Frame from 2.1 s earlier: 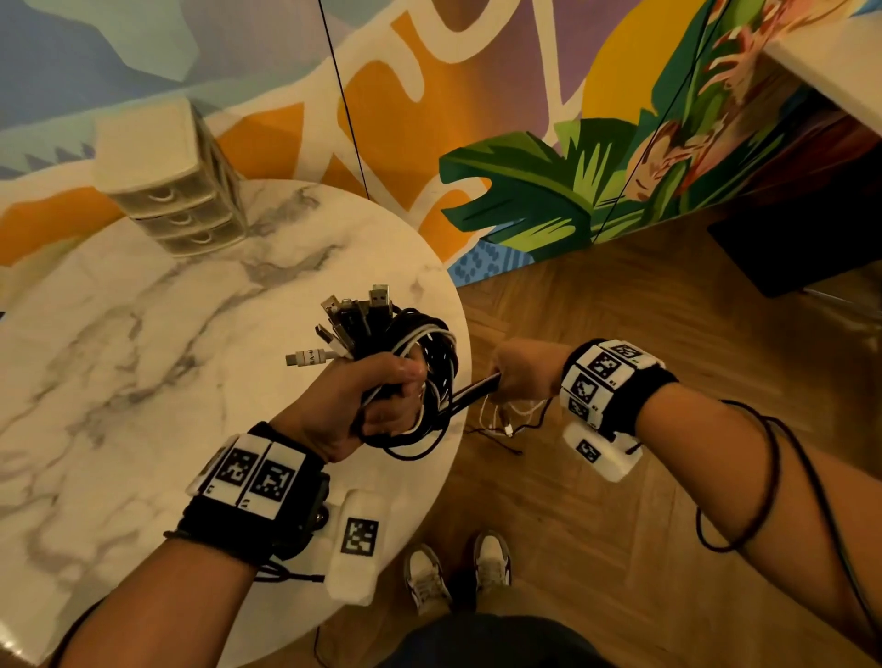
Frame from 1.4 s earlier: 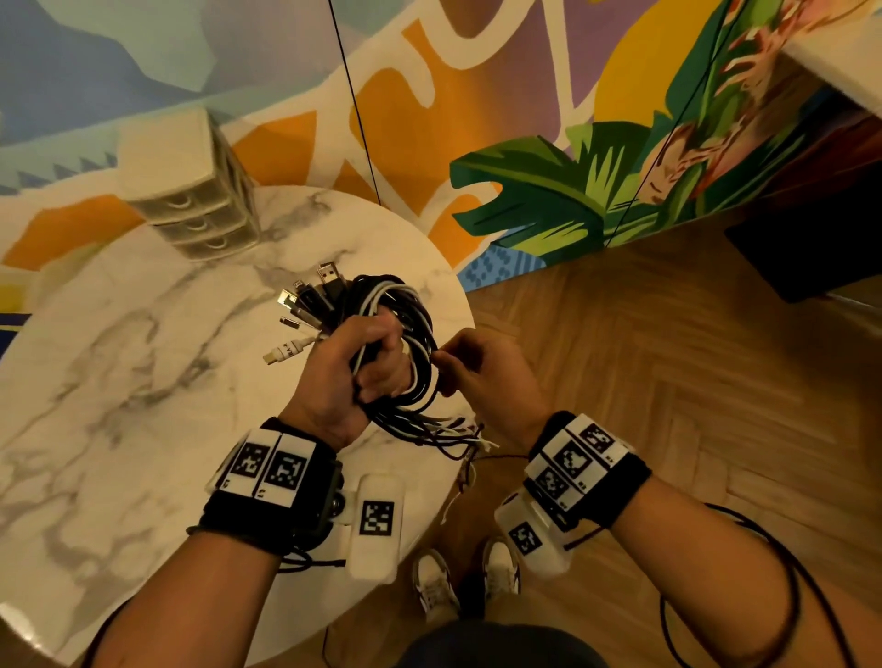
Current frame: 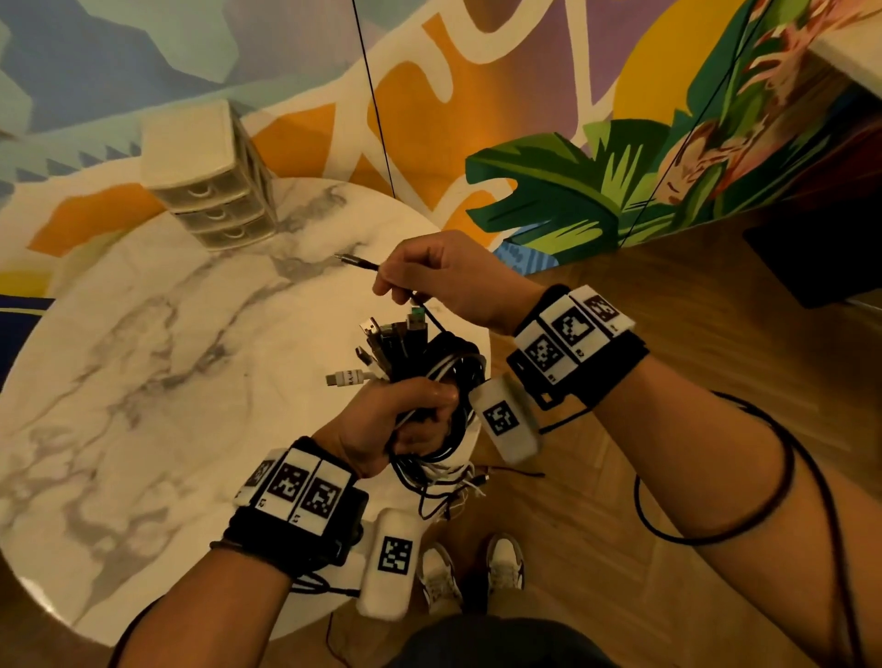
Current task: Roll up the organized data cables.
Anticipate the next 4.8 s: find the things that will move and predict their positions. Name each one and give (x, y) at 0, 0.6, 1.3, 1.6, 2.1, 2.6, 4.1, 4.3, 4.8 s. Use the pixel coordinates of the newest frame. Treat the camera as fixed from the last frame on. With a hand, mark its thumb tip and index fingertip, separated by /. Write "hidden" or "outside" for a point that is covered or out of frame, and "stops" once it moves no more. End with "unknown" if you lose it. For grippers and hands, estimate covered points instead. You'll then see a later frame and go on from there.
bundle of black and white data cables: (430, 388) (425, 382) (426, 380) (401, 353) (408, 318) (430, 374) (387, 333) (389, 320) (381, 318)
left hand: (454, 391)/(430, 414) (441, 374)/(435, 397) (449, 375)/(437, 398) (411, 336)/(407, 361) (409, 297)/(409, 329) (452, 415)/(452, 408) (413, 304)/(420, 300) (410, 296)/(430, 309) (403, 304)/(406, 305)
right hand: (386, 264)/(378, 290) (423, 305)/(413, 314) (396, 280)/(374, 287) (435, 335)/(416, 315) (400, 453)/(409, 455) (492, 381)/(504, 384) (422, 333)/(413, 306) (419, 333)/(456, 269) (395, 357)/(422, 279)

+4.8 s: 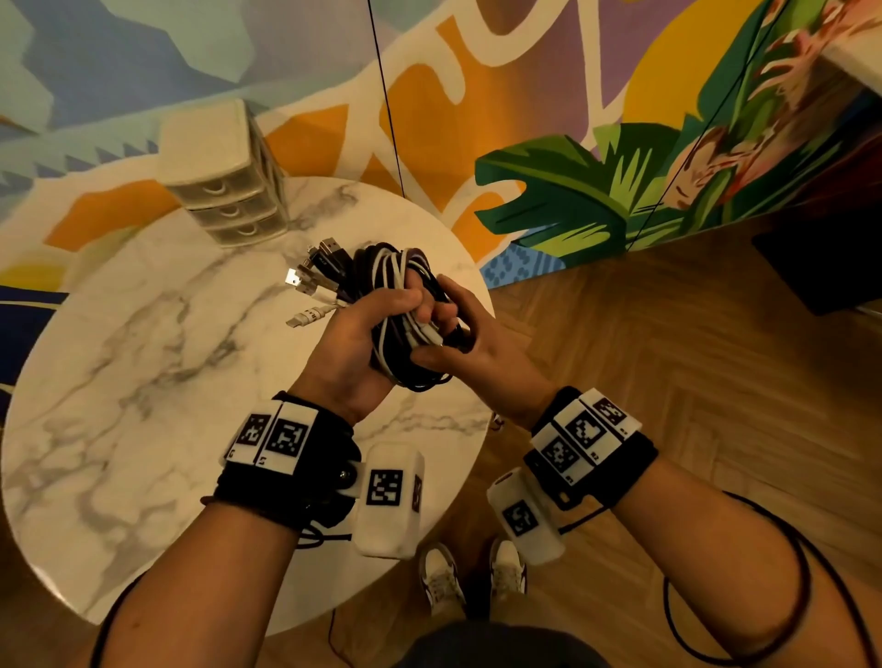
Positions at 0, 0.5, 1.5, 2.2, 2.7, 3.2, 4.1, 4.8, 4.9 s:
bundle of black and white data cables: (397, 313) (396, 321) (376, 332) (394, 388) (417, 397) (400, 362) (410, 352) (398, 337) (408, 348)
left hand: (419, 299)/(423, 299) (411, 302)/(425, 297) (381, 331)/(410, 336) (413, 435)/(420, 439) (439, 447)/(424, 438) (391, 303)/(441, 349) (397, 294)/(451, 340) (409, 320)/(452, 297) (418, 329)/(461, 313)
right hand: (410, 351)/(436, 275) (398, 347)/(412, 297) (444, 420)/(466, 437) (487, 341)/(484, 356) (455, 318)/(473, 344) (405, 293)/(422, 339) (412, 311)/(422, 361) (459, 309)/(461, 332) (458, 282)/(449, 269)

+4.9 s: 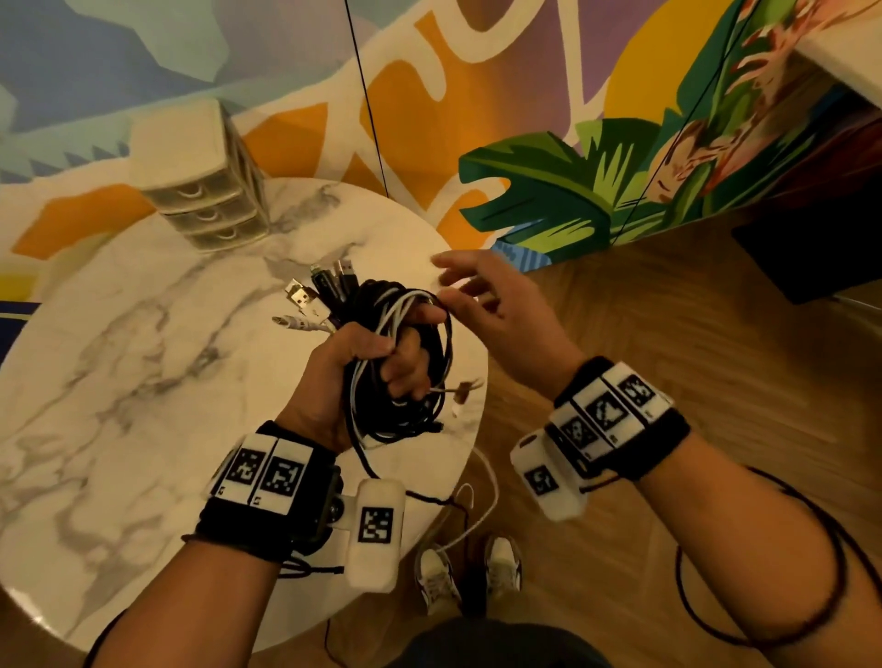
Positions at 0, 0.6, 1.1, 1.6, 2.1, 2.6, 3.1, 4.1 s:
bundle of black and white data cables: (393, 355) (384, 365) (393, 372) (380, 357) (372, 328) (352, 322) (381, 388) (392, 431)
left hand: (403, 337)/(446, 318) (384, 346)/(422, 335) (401, 356)/(436, 342) (387, 338)/(406, 326) (394, 320)/(400, 308) (353, 304)/(371, 294) (408, 432)/(422, 426) (405, 479)/(408, 472)
right hand: (442, 286)/(433, 272) (430, 305)/(415, 288) (443, 307)/(420, 314) (440, 299)/(438, 332) (369, 449)/(382, 426) (370, 455)/(417, 468) (445, 390)/(479, 396) (432, 388)/(469, 381)

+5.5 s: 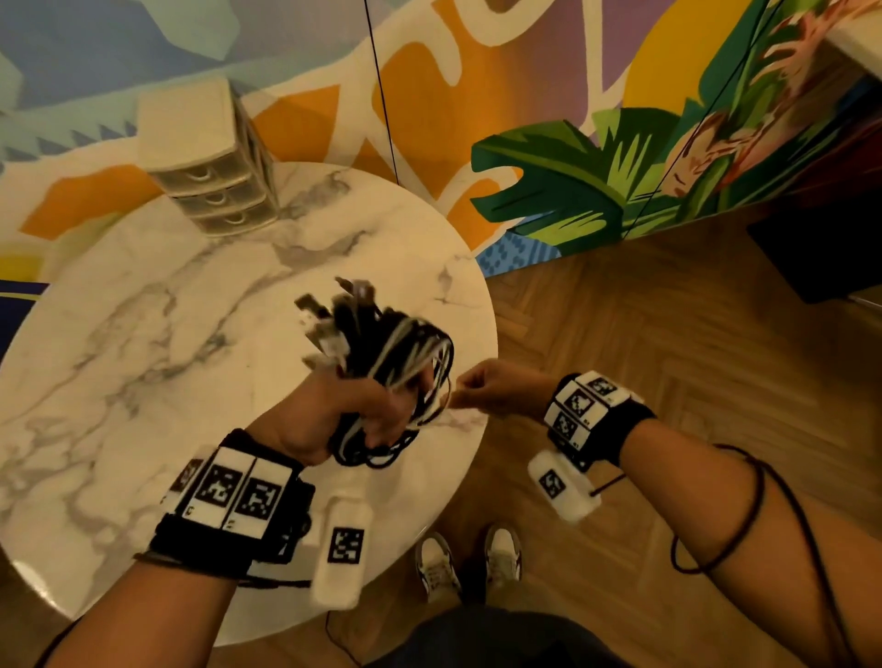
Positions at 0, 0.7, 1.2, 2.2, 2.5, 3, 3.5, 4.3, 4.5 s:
bundle of black and white data cables: (387, 376) (385, 370) (382, 366) (341, 367) (332, 404) (302, 428) (347, 370) (237, 315) (147, 281)
left hand: (408, 406)/(432, 386) (415, 356)/(424, 354) (409, 349)/(419, 329) (339, 362)/(344, 351) (308, 413)/(323, 397) (281, 439)/(300, 420) (340, 360)/(346, 348) (226, 312)/(228, 299) (137, 279)/(137, 265)
right hand: (439, 400)/(472, 407) (416, 329)/(395, 327) (410, 344)/(403, 300) (395, 340)/(385, 335) (375, 349)/(362, 365) (335, 370)/(318, 393) (354, 345)/(349, 350) (260, 247)/(254, 299) (241, 269)/(249, 266)

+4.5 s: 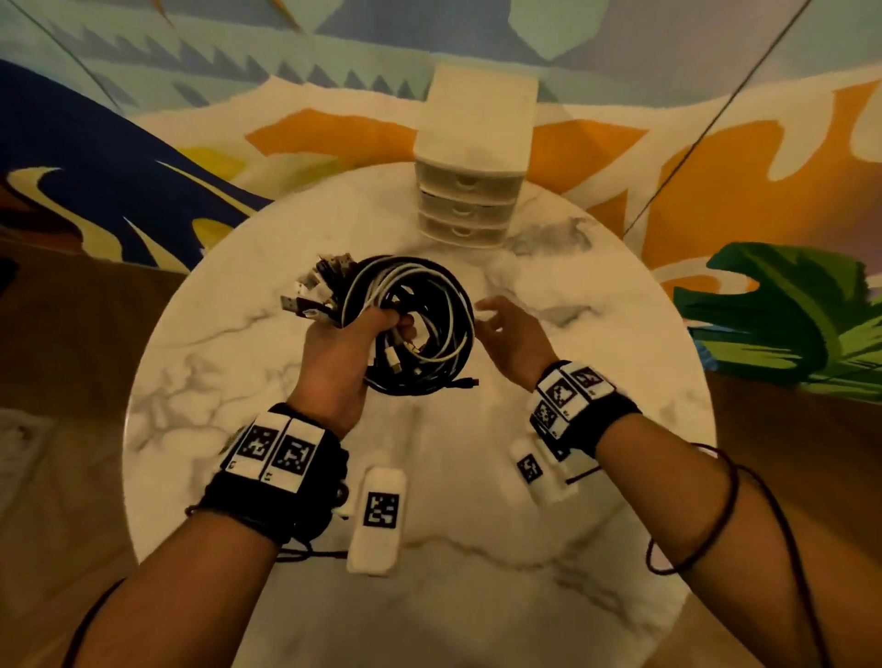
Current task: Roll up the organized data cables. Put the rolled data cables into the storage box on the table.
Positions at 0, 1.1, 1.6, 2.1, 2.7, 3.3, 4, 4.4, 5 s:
bundle of black and white data cables: (402, 324) (429, 250) (455, 273) (460, 290) (460, 301) (468, 307) (472, 295) (470, 277) (468, 269)
translucent plastic storage box drawer: (462, 234) (462, 234) (461, 287) (459, 291) (459, 291) (459, 291) (477, 301) (465, 283) (463, 274)
left hand: (392, 316)/(401, 302) (430, 241)/(435, 248) (459, 257)/(454, 265) (440, 263)/(438, 260) (452, 265)/(439, 243) (463, 294)/(445, 250) (471, 290)/(450, 249) (466, 271)/(444, 230) (464, 260)/(444, 222)
right hand: (471, 317)/(473, 310) (433, 357)/(437, 330) (482, 324)/(482, 301) (423, 241)/(404, 224) (429, 245)/(434, 242) (445, 260)/(438, 236) (499, 313)/(517, 298) (492, 286)/(496, 269) (467, 288)/(492, 243)

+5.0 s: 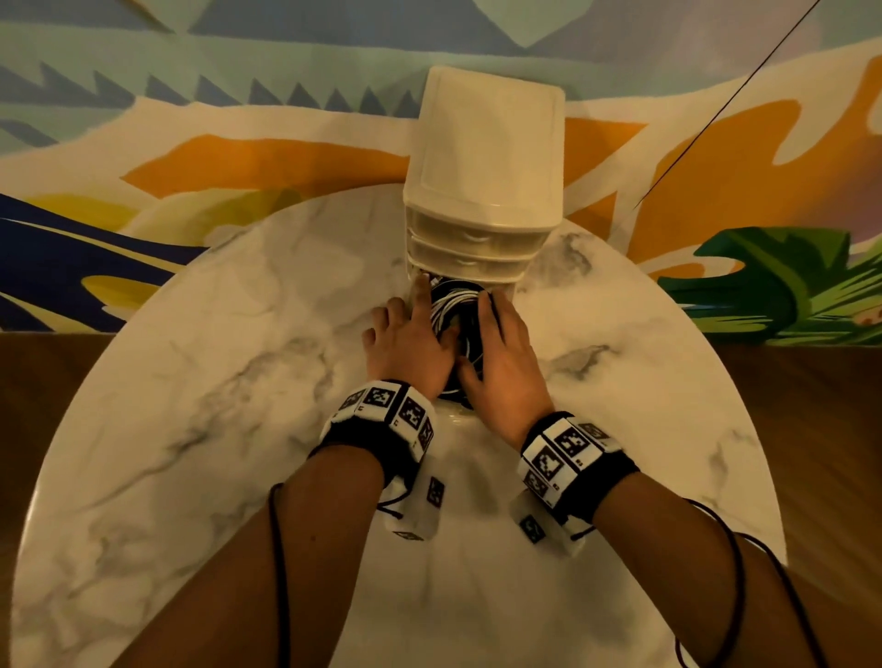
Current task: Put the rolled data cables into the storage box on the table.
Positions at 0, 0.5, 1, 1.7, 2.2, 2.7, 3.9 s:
bundle of black and white data cables: (459, 331) (461, 334) (462, 334) (457, 331) (470, 328) (474, 308) (468, 313)
translucent plastic storage box drawer: (459, 347) (462, 349) (462, 346) (458, 343) (465, 338) (471, 327) (472, 320)
left hand: (451, 320)/(417, 272) (449, 320)/(423, 269) (443, 325)/(433, 283) (453, 320)/(424, 275) (466, 327)/(454, 280) (477, 336)/(466, 284) (490, 353)/(455, 293)
right hand: (463, 357)/(483, 294) (431, 404)/(451, 308) (427, 410)/(447, 316) (438, 414)/(456, 307) (457, 407)/(459, 294) (461, 401)/(462, 294) (472, 369)/(468, 296)

